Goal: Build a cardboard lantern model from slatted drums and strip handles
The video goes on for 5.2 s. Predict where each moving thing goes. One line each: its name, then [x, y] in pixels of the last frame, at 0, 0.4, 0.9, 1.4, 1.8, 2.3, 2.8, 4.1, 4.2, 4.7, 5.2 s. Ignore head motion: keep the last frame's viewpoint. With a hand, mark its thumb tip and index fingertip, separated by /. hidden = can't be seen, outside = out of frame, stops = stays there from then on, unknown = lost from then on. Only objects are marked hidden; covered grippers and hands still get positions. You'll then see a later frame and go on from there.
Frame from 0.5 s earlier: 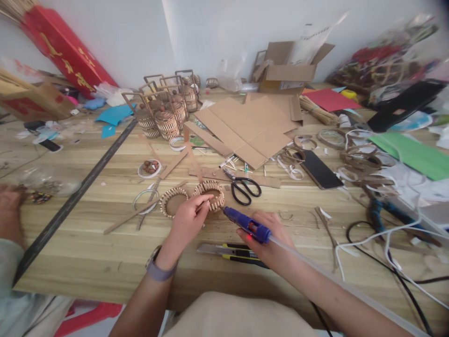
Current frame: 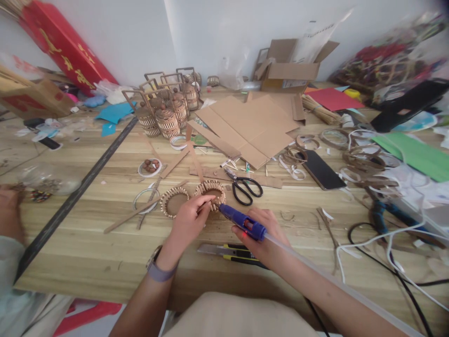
blue hot glue gun: [245, 223] [245, 223] [247, 222] [248, 223] [247, 223] [292, 214] [285, 212] stops
short cardboard strip: [204, 208] [204, 208] [204, 208] [204, 208] [206, 210] [210, 213] [215, 217] [221, 207] [225, 207] [234, 224] [225, 210]
left hand: [209, 202]/[216, 198] [208, 202]/[215, 199] [208, 203]/[215, 199] [209, 203]/[216, 199] [209, 203]/[216, 200] [212, 206]/[217, 200] [190, 196]/[223, 193] [219, 220]/[214, 207] [221, 221]/[216, 209] [225, 237]/[224, 271] [210, 218]/[211, 221]
right hand: [234, 225]/[245, 232] [233, 224]/[244, 232] [234, 224]/[243, 230] [235, 224]/[243, 228] [240, 222]/[250, 228] [287, 217]/[284, 223] [231, 227]/[229, 227] [221, 206]/[222, 209] [226, 206]/[228, 210] [243, 204]/[242, 204] [234, 200]/[235, 200]

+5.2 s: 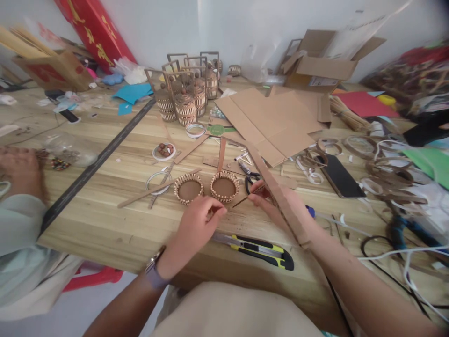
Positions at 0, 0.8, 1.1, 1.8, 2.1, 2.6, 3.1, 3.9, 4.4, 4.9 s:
long bent cardboard handle strip: [267, 176] [267, 176] [267, 176] [267, 176] [267, 176] [267, 176] [267, 176] [267, 176] [250, 175] [237, 164]
short cardboard strip: [239, 202] [232, 195] [232, 195] [231, 194] [231, 194] [231, 194] [231, 197] [232, 199] hidden hidden
left hand: [224, 207]/[224, 211] [226, 207]/[226, 198] [225, 204]/[225, 200] [227, 201]/[226, 201] [225, 198]/[227, 198] [228, 198]/[227, 201] [228, 200]/[227, 202] [224, 200]/[227, 207] [233, 197]/[240, 192] [231, 199]/[239, 196]
right hand: [250, 194]/[251, 194] [232, 194]/[233, 196] [231, 195]/[233, 197] [231, 196]/[231, 195] [230, 196]/[232, 198] [232, 195]/[232, 196] [236, 196]/[231, 200] [238, 197]/[233, 201] [266, 240]/[271, 254] [241, 202]/[238, 207]

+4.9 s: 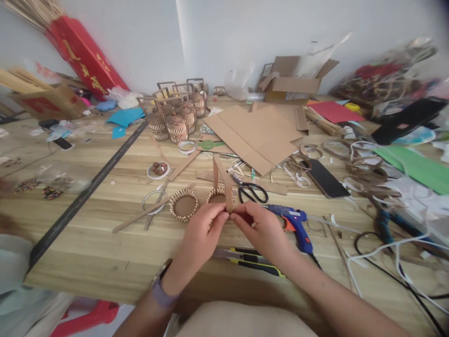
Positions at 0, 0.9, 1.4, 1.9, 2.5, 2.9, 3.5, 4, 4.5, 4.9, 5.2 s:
blue hot glue gun: [293, 218] [293, 218] [293, 218] [293, 218] [293, 218] [293, 218] [293, 218] [295, 218] [299, 216] [304, 218] [304, 218]
long bent cardboard handle strip: [226, 178] [217, 192] [214, 191] [215, 187] [213, 188] [214, 189] [214, 189] [211, 190] [213, 190] [210, 190] [209, 191]
short cardboard strip: hidden [253, 186] [250, 190] [251, 193] [246, 196] [247, 197] [246, 192] [240, 191] stops
left hand: [224, 211]/[232, 207] [248, 200]/[251, 194] [246, 200]/[249, 195] [246, 202]/[251, 198] [233, 207]/[236, 209] [241, 218]/[237, 226] [244, 199]/[250, 197] [242, 198]/[244, 198] stops
right hand: [234, 214]/[232, 219] [250, 201]/[246, 201] [247, 203]/[244, 203] [246, 205]/[242, 205] [246, 208]/[240, 205] [247, 206]/[242, 204] [246, 206]/[239, 201] [302, 228]/[301, 229] [288, 227]/[289, 227] [258, 200]/[258, 200] [244, 195]/[245, 187]

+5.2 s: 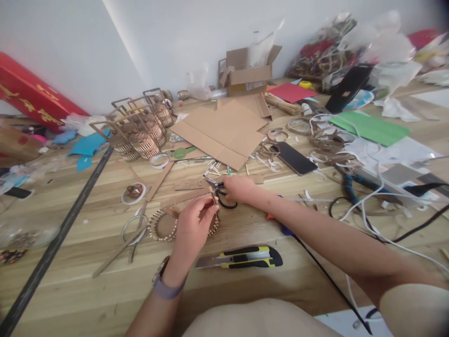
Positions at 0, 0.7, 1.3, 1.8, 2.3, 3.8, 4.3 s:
black scissors: [222, 192] [264, 242] [255, 247] [255, 250] [258, 248] [253, 242] [256, 244]
right hand: [224, 195]/[224, 186] [259, 227]/[234, 232] [248, 225]/[229, 242] [248, 229]/[225, 243] [249, 231]/[227, 245] [234, 209]/[221, 235] [233, 214]/[220, 236]

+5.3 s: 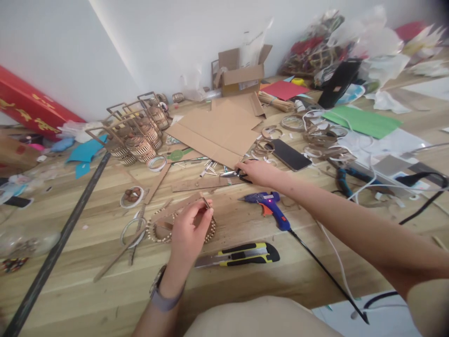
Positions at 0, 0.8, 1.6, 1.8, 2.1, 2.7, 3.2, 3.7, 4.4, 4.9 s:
blue hot glue gun: [269, 202] [269, 202] [267, 202] [268, 199] [270, 197] [248, 199] [240, 193] [240, 195] [242, 196] [249, 193]
long bent cardboard handle strip: [173, 209] [173, 210] [174, 210] [174, 209] [171, 201] stops
right hand: [245, 173]/[237, 169] [224, 192]/[223, 192] [271, 215]/[276, 212] [273, 212]/[277, 211] [274, 216]/[271, 210] [252, 206]/[250, 223] [244, 197]/[242, 217] [247, 193]/[241, 220] [249, 207]/[241, 217] [275, 246]/[248, 220]

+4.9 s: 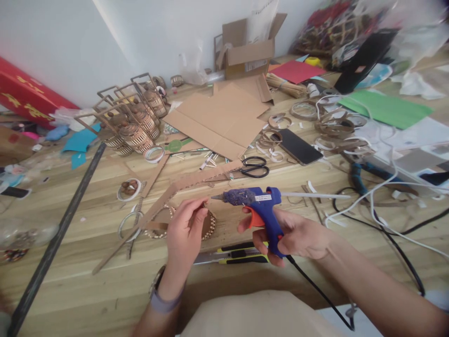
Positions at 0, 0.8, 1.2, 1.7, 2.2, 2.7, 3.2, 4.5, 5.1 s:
blue hot glue gun: [258, 202] [252, 204] [250, 205] [248, 204] [248, 205] [248, 207] stops
right hand: [282, 254]/[252, 222] [251, 202]/[248, 219] [248, 203]/[250, 223] [246, 202]/[249, 222] [246, 201]/[252, 222] [245, 203]/[251, 224] [246, 205]/[249, 226] [247, 206]/[256, 230] [243, 207]/[252, 229]

